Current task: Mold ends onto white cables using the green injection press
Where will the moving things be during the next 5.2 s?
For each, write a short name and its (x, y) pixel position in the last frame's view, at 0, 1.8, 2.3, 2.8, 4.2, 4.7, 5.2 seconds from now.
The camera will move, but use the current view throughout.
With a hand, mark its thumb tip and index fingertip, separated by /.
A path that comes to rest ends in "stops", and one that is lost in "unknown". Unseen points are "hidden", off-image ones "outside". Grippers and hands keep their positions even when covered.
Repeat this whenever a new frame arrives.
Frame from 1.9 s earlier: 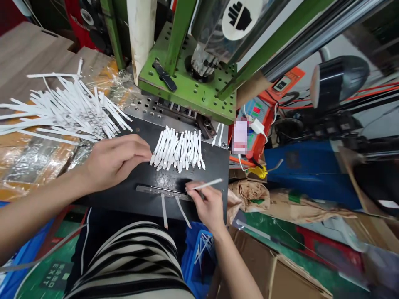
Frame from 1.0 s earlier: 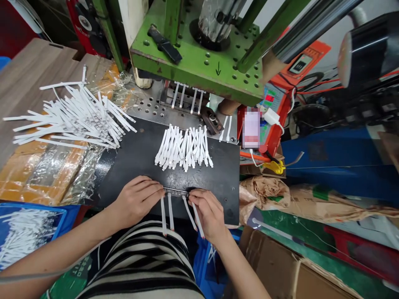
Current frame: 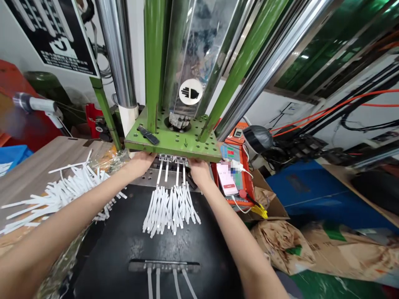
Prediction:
metal cable fixture bar: (173, 159) (178, 249) (178, 249) (178, 249) (178, 249) (178, 249) (168, 263)
white plastic runner scrap: (174, 158) (181, 246) (181, 246) (181, 246) (181, 246) (181, 246) (174, 260)
short white cable: (150, 283) (160, 163) (159, 164) hidden (159, 167) hidden hidden
short white cable: (158, 283) (165, 163) (165, 164) (164, 166) (165, 167) hidden hidden
short white cable: (177, 284) (175, 165) (175, 165) (173, 167) (174, 169) hidden hidden
short white cable: (190, 284) (180, 166) (179, 167) hidden (179, 169) hidden hidden
short white cable: (160, 173) (168, 267) stops
short white cable: (166, 172) (178, 260) stops
short white cable: (178, 174) (196, 266) stops
short white cable: (184, 175) (204, 264) stops
left hand: (159, 160)/(162, 152) (161, 155)/(162, 149) (161, 160)/(163, 153) (165, 161)/(166, 153) (78, 295)/(112, 260) outside/(120, 257) (133, 262)/(150, 256)
right hand: (190, 165)/(184, 155) (182, 153)/(184, 145) (175, 152)/(173, 146) (178, 158)/(171, 155) (222, 288)/(207, 259) (208, 297)/(207, 260) (195, 259)/(182, 266)

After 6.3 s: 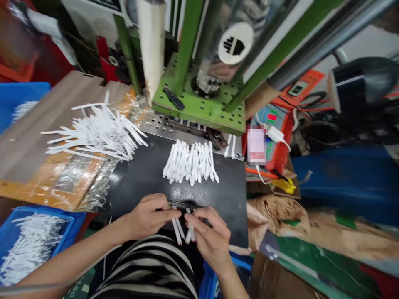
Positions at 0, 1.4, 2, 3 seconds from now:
metal cable fixture bar: (181, 206) (174, 205) (179, 206) (173, 205)
short white cable: hidden (140, 191) (173, 220) (171, 218)
short white cable: hidden (183, 180) (192, 233) (189, 225)
left hand: (175, 214)/(183, 216) (148, 183)/(161, 182) (172, 211)/(177, 209) (138, 175)/(152, 177)
right hand: (196, 223)/(185, 218) (188, 189)/(183, 191) (190, 216)/(182, 215) (180, 166)/(176, 169)

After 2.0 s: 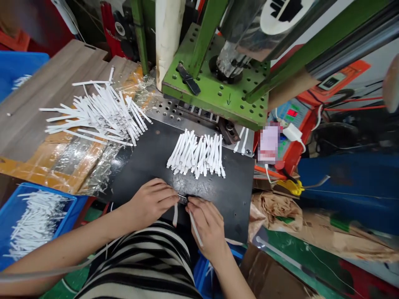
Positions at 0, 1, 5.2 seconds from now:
short white cable: (176, 213) (174, 212) (214, 108)
short white cable: (196, 228) (194, 221) (220, 111)
short white cable: hidden (162, 142) (202, 101)
left hand: (175, 203)/(179, 202) (141, 164)/(156, 168) (190, 93)/(198, 90)
right hand: (192, 209)/(184, 208) (186, 158)/(180, 161) (221, 96)/(220, 87)

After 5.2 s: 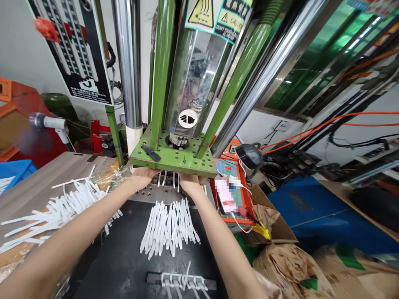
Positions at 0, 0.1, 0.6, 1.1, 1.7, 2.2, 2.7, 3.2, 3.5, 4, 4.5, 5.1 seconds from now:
metal cable fixture bar: (181, 281) (181, 281) (181, 281) (181, 281) (181, 281) (181, 281) (174, 283) outside (153, 294) outside stops
white plastic runner scrap: (185, 277) (185, 277) (185, 277) (185, 277) (185, 277) (185, 277) (181, 278) (199, 246) hidden hidden hidden hidden
short white cable: (168, 292) (168, 292) (168, 292) (168, 292) (168, 292) (168, 292) (168, 292) outside outside hidden hidden hidden
short white cable: (179, 292) (179, 292) (179, 292) (179, 292) (179, 292) (179, 292) (179, 292) outside outside hidden hidden hidden
short white cable: (196, 293) (196, 293) (196, 293) (196, 293) (196, 293) (196, 293) (196, 293) outside outside hidden hidden hidden
left hand: (156, 173)/(162, 169) (156, 172)/(164, 169) (161, 177)/(168, 169) outside/(103, 297) outside/(103, 297) outside/(102, 292) (148, 280)/(155, 273) (124, 297)/(138, 291) outside/(124, 287) (146, 283)/(144, 296) (130, 246)/(133, 243) (79, 263)/(87, 264)
right hand: (178, 171)/(176, 164) (177, 169)/(175, 164) (202, 218)/(197, 210) outside/(209, 293) outside/(209, 293) outside/(210, 293) (203, 285)/(191, 280) (211, 235)/(204, 230) (273, 295)/(270, 282) (178, 277)/(174, 284) (177, 215)/(181, 211) (130, 219)/(127, 218)

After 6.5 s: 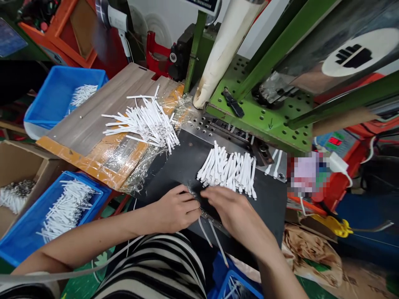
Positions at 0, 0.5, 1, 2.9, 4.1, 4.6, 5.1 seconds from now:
metal cable fixture bar: (204, 213) (201, 212) (200, 211) (201, 212) (213, 148) hidden hidden
metal cable fixture bar: hidden hidden hidden (246, 129) (224, 213) stops
white plastic runner scrap: hidden hidden hidden (247, 127) (227, 211) stops
short white cable: hidden hidden hidden (264, 149) (271, 247) stops
short white cable: hidden hidden hidden (280, 156) (302, 266) stops
short white cable: hidden hidden hidden (250, 140) (259, 241) stops
short white cable: hidden hidden hidden (237, 137) (237, 228) stops
short white cable: (205, 232) (205, 232) (205, 232) (205, 232) hidden (252, 127) (254, 131)
short white cable: (219, 243) (219, 243) (219, 243) (219, 243) hidden (262, 130) (268, 132)
short white cable: hidden hidden (168, 204) (181, 221) (194, 157) (233, 119) (233, 124)
short white cable: hidden hidden (236, 237) (189, 227) (202, 162) (239, 122) (242, 125)
left hand: (200, 214)/(199, 215) (160, 148)/(158, 151) (186, 186)/(198, 186) (224, 122)/(235, 114) (193, 139)/(196, 138) (230, 111)/(235, 101) (229, 111)/(238, 114)
right hand: (214, 199)/(196, 195) (189, 143)/(181, 143) (223, 229)/(218, 227) (274, 146)/(267, 132) (240, 166)/(232, 152) (263, 116)/(269, 108) (259, 114)/(253, 109)

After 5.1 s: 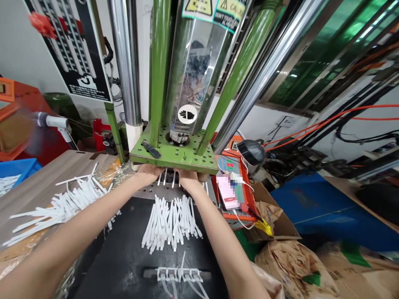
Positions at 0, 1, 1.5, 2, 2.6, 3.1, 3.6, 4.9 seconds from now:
metal cable fixture bar: (177, 274) (177, 274) (177, 274) (177, 274) (167, 286) hidden hidden (142, 286)
white plastic runner scrap: (181, 269) (181, 269) (181, 269) (181, 269) (173, 281) (236, 266) hidden hidden
left hand: (158, 168)/(166, 168) outside/(107, 283) unknown
right hand: (176, 165)/(174, 162) outside/(210, 279) outside/(210, 281) outside/(210, 283) (193, 275)/(181, 285) (253, 262)/(245, 252) (224, 289)/(216, 271) (123, 208)/(120, 209)

